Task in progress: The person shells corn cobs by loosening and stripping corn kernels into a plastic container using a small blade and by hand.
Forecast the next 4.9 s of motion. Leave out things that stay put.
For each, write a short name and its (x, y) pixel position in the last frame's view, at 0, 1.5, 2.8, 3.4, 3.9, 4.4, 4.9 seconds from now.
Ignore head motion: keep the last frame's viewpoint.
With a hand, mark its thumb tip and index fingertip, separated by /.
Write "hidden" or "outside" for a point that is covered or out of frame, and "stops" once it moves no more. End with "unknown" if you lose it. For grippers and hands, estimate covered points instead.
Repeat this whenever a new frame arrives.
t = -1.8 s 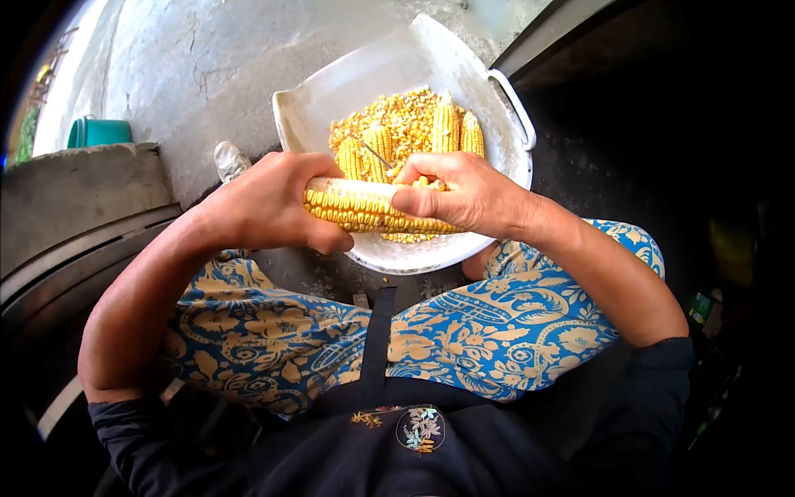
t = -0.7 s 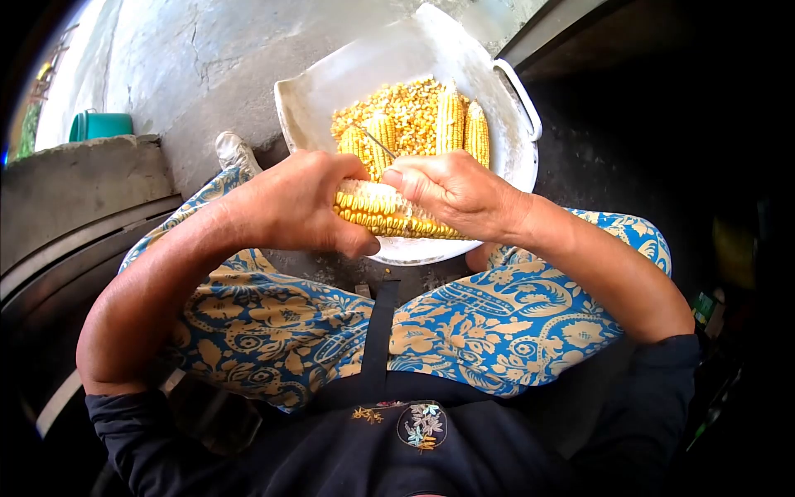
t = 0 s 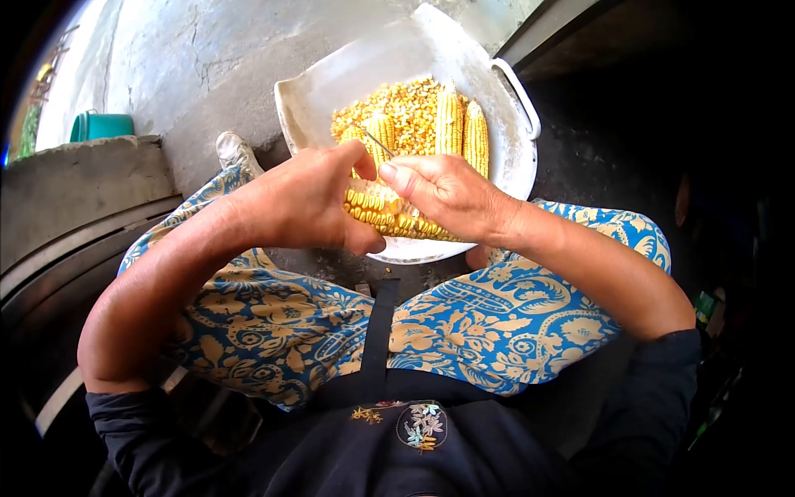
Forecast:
partly shelled yellow corn cob: (400, 211) (409, 185) (393, 180) (394, 188) (403, 185) (392, 179) (416, 178)
left hand: (364, 241)/(359, 173) (382, 166)/(372, 145) (412, 231)/(389, 199) (414, 247)/(402, 221) (428, 242)/(414, 214) (421, 233)/(406, 212) (431, 228)/(404, 197)
right hand: (381, 176)/(380, 183) (403, 139)/(378, 148) (389, 161)/(407, 144) (418, 174)/(404, 152) (404, 145)/(433, 156) (418, 127)/(416, 162) (426, 103)/(427, 136)

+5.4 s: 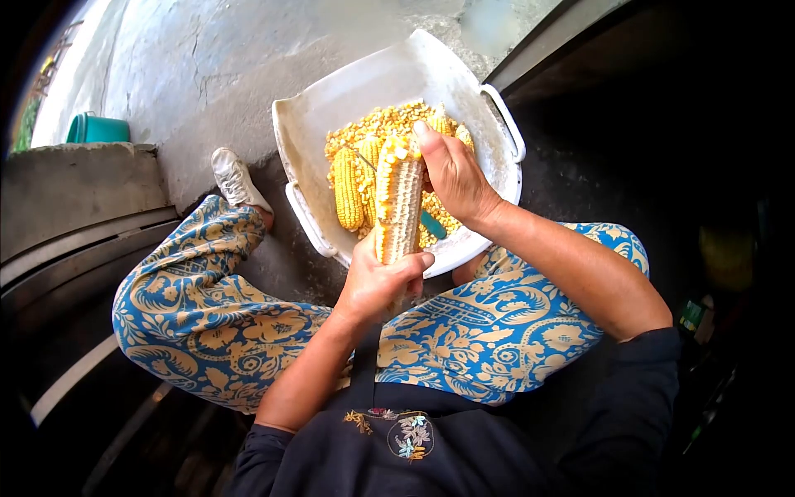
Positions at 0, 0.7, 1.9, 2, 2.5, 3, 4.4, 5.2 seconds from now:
partly shelled yellow corn cob: (399, 209) (400, 210) (392, 205) (396, 205) (381, 201) (386, 202) (372, 244) (372, 223)
left hand: (431, 259)/(418, 243) (428, 257)/(414, 244) (423, 249)/(395, 219) (423, 251)/(394, 219) (414, 247)/(395, 221) (416, 247)/(398, 220) (303, 174)/(342, 177) (316, 161)/(326, 168)
right hand: (418, 125)/(412, 161) (413, 129)/(413, 152) (372, 179)/(401, 156) (376, 177)/(402, 155) (383, 165)/(389, 172) (387, 188)/(380, 154) (364, 219)/(348, 212) (389, 186)/(382, 210)

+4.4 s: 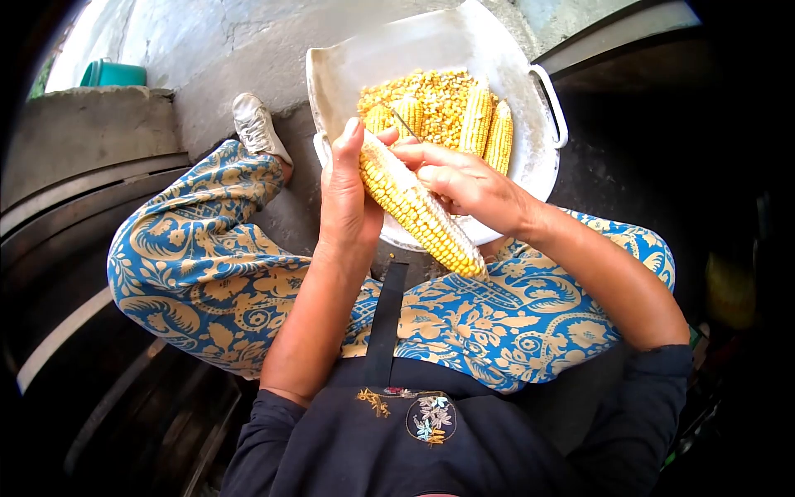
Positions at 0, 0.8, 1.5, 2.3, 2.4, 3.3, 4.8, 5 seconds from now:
partly shelled yellow corn cob: (416, 206) (416, 184) (403, 177) (401, 176) (406, 176) (411, 194) (434, 203) (438, 206)
left hand: (350, 119)/(388, 130) (365, 108)/(372, 117) (341, 109)/(345, 119) (331, 109)/(339, 121) (336, 109)/(342, 117) (349, 113)/(354, 126) (383, 125)/(397, 136) (382, 128)/(396, 136)
right hand: (415, 177)/(391, 168) (440, 148)/(425, 172) (438, 152)/(414, 182) (426, 164)/(428, 195) (451, 143)/(440, 179) (426, 164)/(415, 183) (417, 168)/(405, 159) (431, 152)/(409, 163)

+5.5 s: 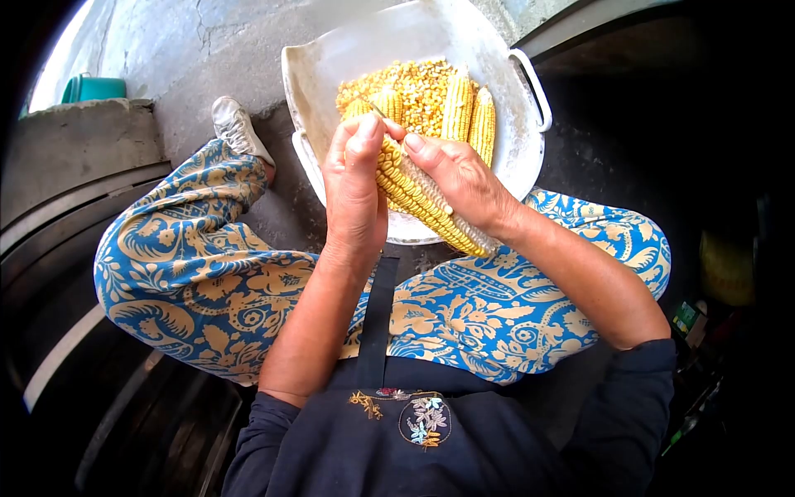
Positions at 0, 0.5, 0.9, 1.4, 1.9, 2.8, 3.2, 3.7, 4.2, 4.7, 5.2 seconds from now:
partly shelled yellow corn cob: (425, 196) (412, 149) (418, 156) (420, 164) (426, 166) (420, 162) (424, 163) (427, 156) (416, 156) stops
left hand: (369, 121)/(385, 127) (458, 173)/(425, 131) (439, 194)/(424, 151) (443, 213)/(438, 182) (447, 216)/(444, 182) (448, 200)/(438, 177) (451, 206)/(441, 180) (443, 189)/(430, 156) stops
right hand: (409, 140)/(384, 136) (448, 97)/(418, 113) (442, 103)/(442, 112) (451, 121)/(433, 118) (444, 98)/(455, 127) (449, 94)/(437, 120) (428, 115)/(427, 121) (459, 75)/(442, 120) (435, 111)/(420, 117) (424, 128)/(419, 130) (420, 142)/(412, 127)

